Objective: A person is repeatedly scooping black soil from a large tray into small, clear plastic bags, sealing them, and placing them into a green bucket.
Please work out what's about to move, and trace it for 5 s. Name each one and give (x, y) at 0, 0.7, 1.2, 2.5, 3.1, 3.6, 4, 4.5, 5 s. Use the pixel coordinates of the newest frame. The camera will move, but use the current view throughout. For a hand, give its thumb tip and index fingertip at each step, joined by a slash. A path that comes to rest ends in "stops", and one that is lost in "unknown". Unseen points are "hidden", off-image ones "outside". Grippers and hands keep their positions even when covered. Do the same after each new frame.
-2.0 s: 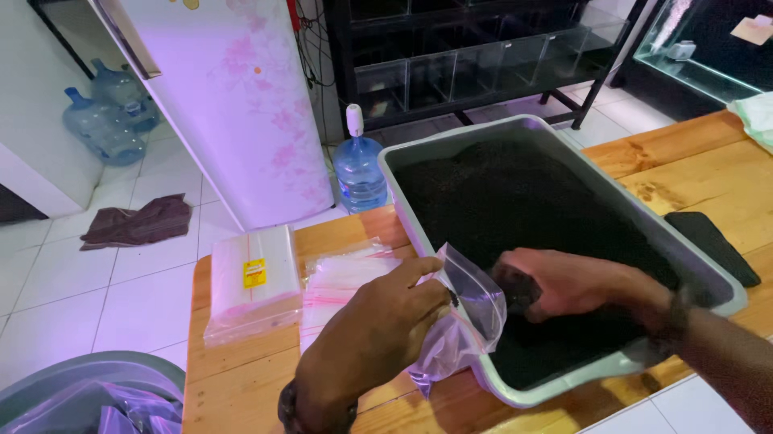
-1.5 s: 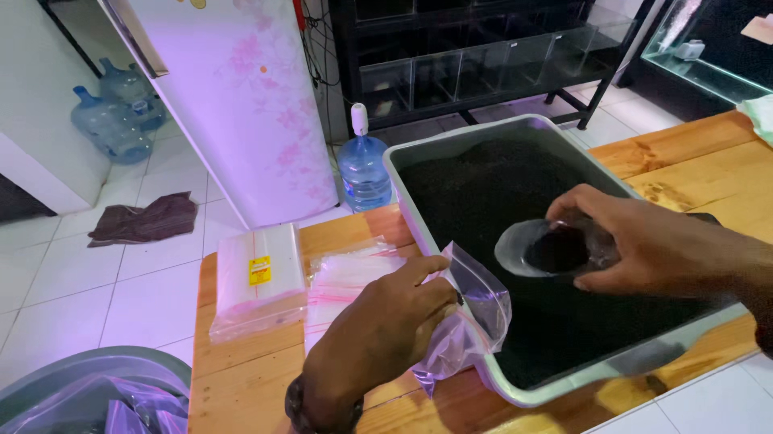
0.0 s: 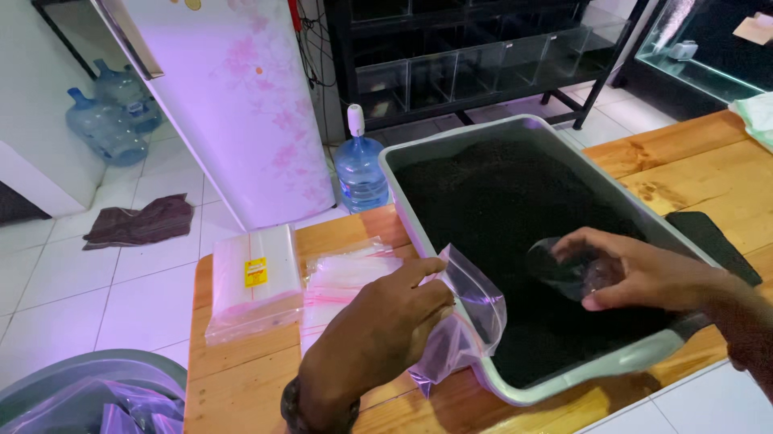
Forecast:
clear plastic bottle scoop: (572, 268) (493, 269) (585, 263) (537, 259) (548, 260) (547, 297) (553, 281) (534, 262) (536, 256)
right hand: (585, 306)/(553, 259) (550, 277)/(483, 248) (632, 285)/(579, 238) (571, 298)/(531, 235) (591, 286)/(532, 222) (568, 302)/(540, 293) (581, 311)/(539, 273) (573, 295)/(530, 238) (575, 293)/(536, 217)

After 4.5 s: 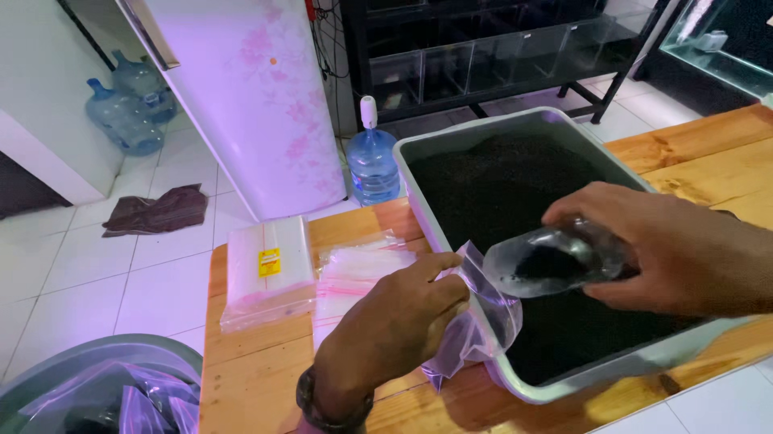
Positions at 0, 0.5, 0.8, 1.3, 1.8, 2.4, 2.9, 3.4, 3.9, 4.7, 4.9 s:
clear plastic bottle scoop: (552, 259) (555, 253) (565, 306) (548, 289) stops
clear zip bag with black soil: (475, 317) (475, 317) (474, 320) (466, 319) (462, 341) (345, 409) (361, 385) (370, 379) (369, 392) (362, 403) (362, 403)
left hand: (453, 307)/(453, 310) (451, 304)/(449, 309) (452, 307)/(448, 313) (451, 246)/(464, 233) (424, 266)/(424, 271) (289, 377)/(297, 369) outside/(346, 389) outside/(348, 410) (339, 427)/(349, 380) (328, 385)/(334, 379) (331, 378)/(334, 364)
right hand: (592, 293)/(548, 234) (594, 292)/(556, 212) (589, 333)/(595, 256) (484, 364)/(488, 350) (517, 366)/(514, 355) (411, 358)/(400, 348) outside/(353, 379) outside/(369, 371) (398, 397)/(384, 353) (413, 342)/(406, 347) (411, 334)/(407, 352)

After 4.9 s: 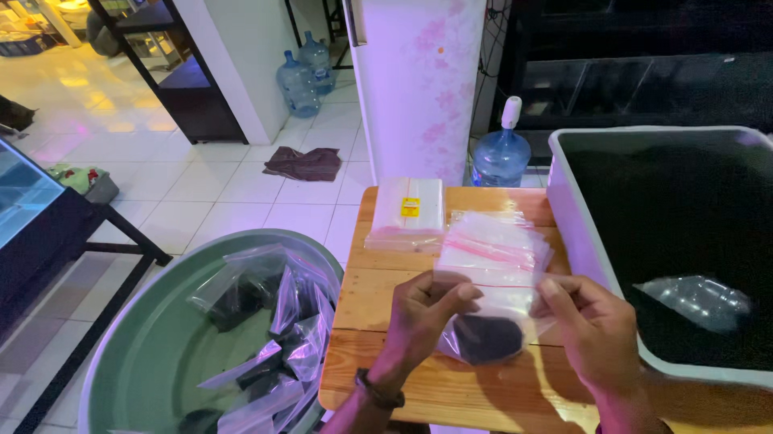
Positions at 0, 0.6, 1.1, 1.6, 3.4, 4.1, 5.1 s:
clear zip bag with black soil: (487, 321) (488, 323) (488, 323) (483, 317) (435, 319) (176, 368) (216, 395)
left hand: (470, 289)/(471, 283) (487, 296)/(477, 284) (494, 296)/(481, 284) (420, 275)/(409, 249) (344, 314)/(349, 308) (106, 365)/(112, 360) (163, 381)/(173, 378)
right hand: (546, 281)/(537, 297) (505, 294)/(507, 294) (500, 298)/(500, 295) (519, 294)/(518, 291) (507, 281)/(512, 279) (185, 354)/(188, 355) (216, 394)/(221, 396)

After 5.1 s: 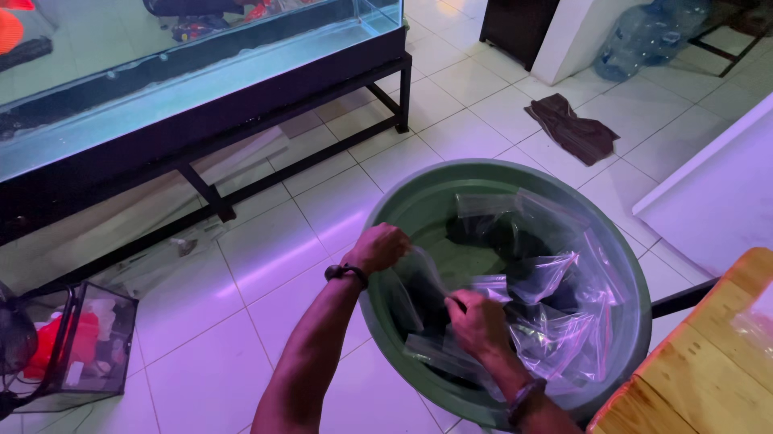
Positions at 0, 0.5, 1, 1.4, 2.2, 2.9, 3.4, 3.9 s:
clear zip bag with black soil: (423, 287) (421, 307) (425, 319) (422, 284) stops
left hand: (405, 246)/(409, 249) (437, 252)/(453, 251) (437, 284)/(443, 281) (535, 283)/(536, 278) outside outside outside outside
right hand: (446, 300)/(445, 303) (431, 315)/(436, 324) (437, 331)/(448, 316) (539, 321)/(544, 299) outside outside outside outside

